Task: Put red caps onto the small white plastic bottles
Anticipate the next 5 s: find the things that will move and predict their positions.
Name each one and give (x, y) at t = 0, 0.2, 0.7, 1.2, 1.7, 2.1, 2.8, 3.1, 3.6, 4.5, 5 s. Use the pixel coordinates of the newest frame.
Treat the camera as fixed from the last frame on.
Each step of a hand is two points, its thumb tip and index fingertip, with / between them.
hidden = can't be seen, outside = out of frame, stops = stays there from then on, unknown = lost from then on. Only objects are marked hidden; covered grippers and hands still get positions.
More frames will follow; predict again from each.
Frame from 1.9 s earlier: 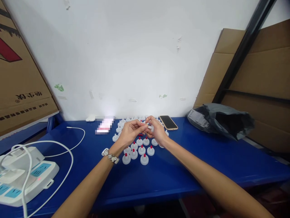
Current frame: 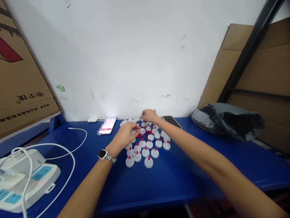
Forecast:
white plastic nozzle bottle top: hidden (136, 127) (134, 130) (136, 131) (140, 133) (145, 118) (139, 121) hidden hidden hidden hidden
white plastic nozzle bottle top: hidden hidden hidden hidden hidden hidden hidden hidden (135, 130) (137, 131) (141, 132)
left hand: (141, 131)/(140, 130) (142, 128)/(139, 120) (137, 133)/(136, 130) (139, 134)/(139, 130) (144, 138)/(144, 132) (137, 131)/(134, 116) (134, 132)/(135, 126) (136, 130)/(134, 119) (137, 133)/(137, 131) (140, 134)/(139, 131) (144, 136)/(144, 131)
right hand: (143, 117)/(143, 117) (141, 118)/(141, 119) (145, 136)/(147, 136) (143, 128)/(144, 129) (142, 129)/(147, 130) (143, 113)/(146, 115) (138, 117)/(138, 116) (138, 115)/(138, 116) (143, 135)/(145, 135) (145, 124)/(143, 123) (143, 127)/(145, 129)

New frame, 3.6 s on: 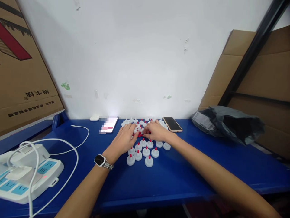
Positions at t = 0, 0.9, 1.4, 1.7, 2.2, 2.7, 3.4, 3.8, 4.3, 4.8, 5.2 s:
white plastic nozzle bottle top: (136, 130) (139, 130) (142, 131) (143, 131) (147, 118) (135, 121) hidden hidden hidden hidden hidden
left hand: (138, 132)/(138, 130) (141, 133)/(141, 131) (145, 136)/(145, 131) (146, 135)/(147, 125) (136, 131)/(136, 125) (134, 131)/(134, 130) (137, 129)/(137, 124) (137, 130)/(137, 125) (134, 128)/(133, 126) (135, 130)/(135, 127) (136, 130)/(135, 128)
right hand: (144, 135)/(146, 135) (146, 124)/(145, 123) (145, 127)/(146, 128) (145, 126)/(149, 128) (146, 111)/(145, 112) (135, 118)/(137, 117) (142, 127)/(143, 126) (144, 130)/(145, 129) (140, 117)/(139, 116) (138, 120)/(138, 122) (136, 119)/(135, 121)

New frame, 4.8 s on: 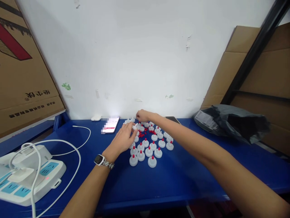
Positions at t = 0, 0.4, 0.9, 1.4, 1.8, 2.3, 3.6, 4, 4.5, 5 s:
white plastic nozzle bottle top: (135, 127) (136, 127) (137, 128) (140, 128) (142, 128) (142, 128) (136, 122) hidden hidden hidden
left hand: (138, 130)/(137, 127) (138, 130)/(137, 128) (140, 131)/(139, 128) (142, 132)/(141, 129) (144, 132)/(144, 127) (145, 132)/(146, 127) (135, 132)/(133, 134) (138, 129)/(136, 122) (139, 131)/(138, 131) (142, 131)/(140, 133)
right hand: (140, 119)/(140, 121) (137, 119)/(137, 121) (146, 130)/(146, 129) (145, 121)/(145, 121) (144, 121)/(147, 124) (145, 123)/(147, 131) (132, 116)/(133, 117) (137, 119)/(138, 124) (145, 133)/(147, 134) (143, 122)/(146, 125)

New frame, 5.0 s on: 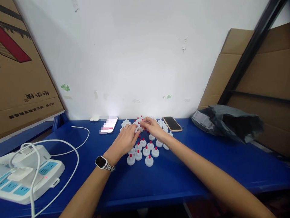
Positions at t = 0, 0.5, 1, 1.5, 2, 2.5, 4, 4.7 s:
white plastic nozzle bottle top: (138, 128) (140, 129) (141, 129) (137, 120) hidden hidden hidden hidden
white plastic nozzle bottle top: hidden hidden hidden hidden hidden (132, 127) (141, 130) (141, 129)
left hand: (140, 132)/(138, 133) (144, 133)/(144, 129) (143, 134)/(142, 118) (132, 133)/(131, 135) (129, 131)/(128, 134) (134, 130)/(133, 124) (144, 134)/(143, 135) (144, 134)/(143, 119)
right hand: (140, 122)/(143, 125) (143, 123)/(145, 131) (141, 124)/(144, 132) (134, 115)/(134, 116) (128, 120)/(131, 120) (135, 122)/(138, 128) (143, 124)/(146, 130) (142, 122)/(145, 132)

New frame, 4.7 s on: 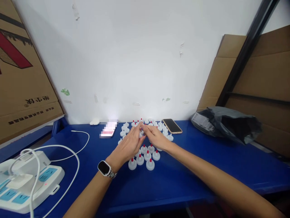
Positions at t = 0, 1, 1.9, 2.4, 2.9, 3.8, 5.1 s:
white plastic nozzle bottle top: (141, 133) (136, 120) hidden hidden hidden hidden hidden
white plastic nozzle bottle top: hidden hidden (134, 132) (136, 133) (138, 133) (142, 135) (134, 121)
left hand: (144, 137)/(143, 123) (123, 132)/(126, 132) (136, 135)/(136, 132) (137, 136)/(137, 136) (140, 136)/(138, 137) (144, 138)/(144, 136) (124, 134)/(124, 135)
right hand: (142, 125)/(145, 135) (135, 116)/(137, 117) (139, 127)/(141, 133) (142, 138)/(146, 140) (139, 127)/(140, 130) (145, 128)/(149, 134) (135, 118)/(134, 118)

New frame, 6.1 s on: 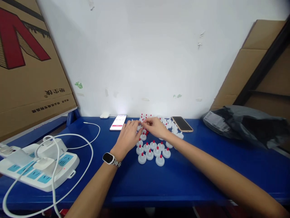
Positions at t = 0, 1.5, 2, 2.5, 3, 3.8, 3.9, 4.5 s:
white plastic nozzle bottle top: (139, 127) (152, 130) (140, 118) (136, 119) (142, 118) stops
left hand: (142, 128)/(141, 124) (150, 135)/(149, 125) (140, 130)/(137, 116) (135, 133)/(133, 134) (135, 133)/(134, 135) (144, 132)/(144, 128) (145, 133)/(145, 130) (147, 135)/(147, 132)
right hand: (142, 122)/(143, 127) (150, 125)/(152, 131) (143, 115)/(143, 120) (136, 116)/(136, 117) (137, 118)/(136, 118) (147, 123)/(146, 128) (149, 128)/(147, 130) (149, 125)/(150, 125)

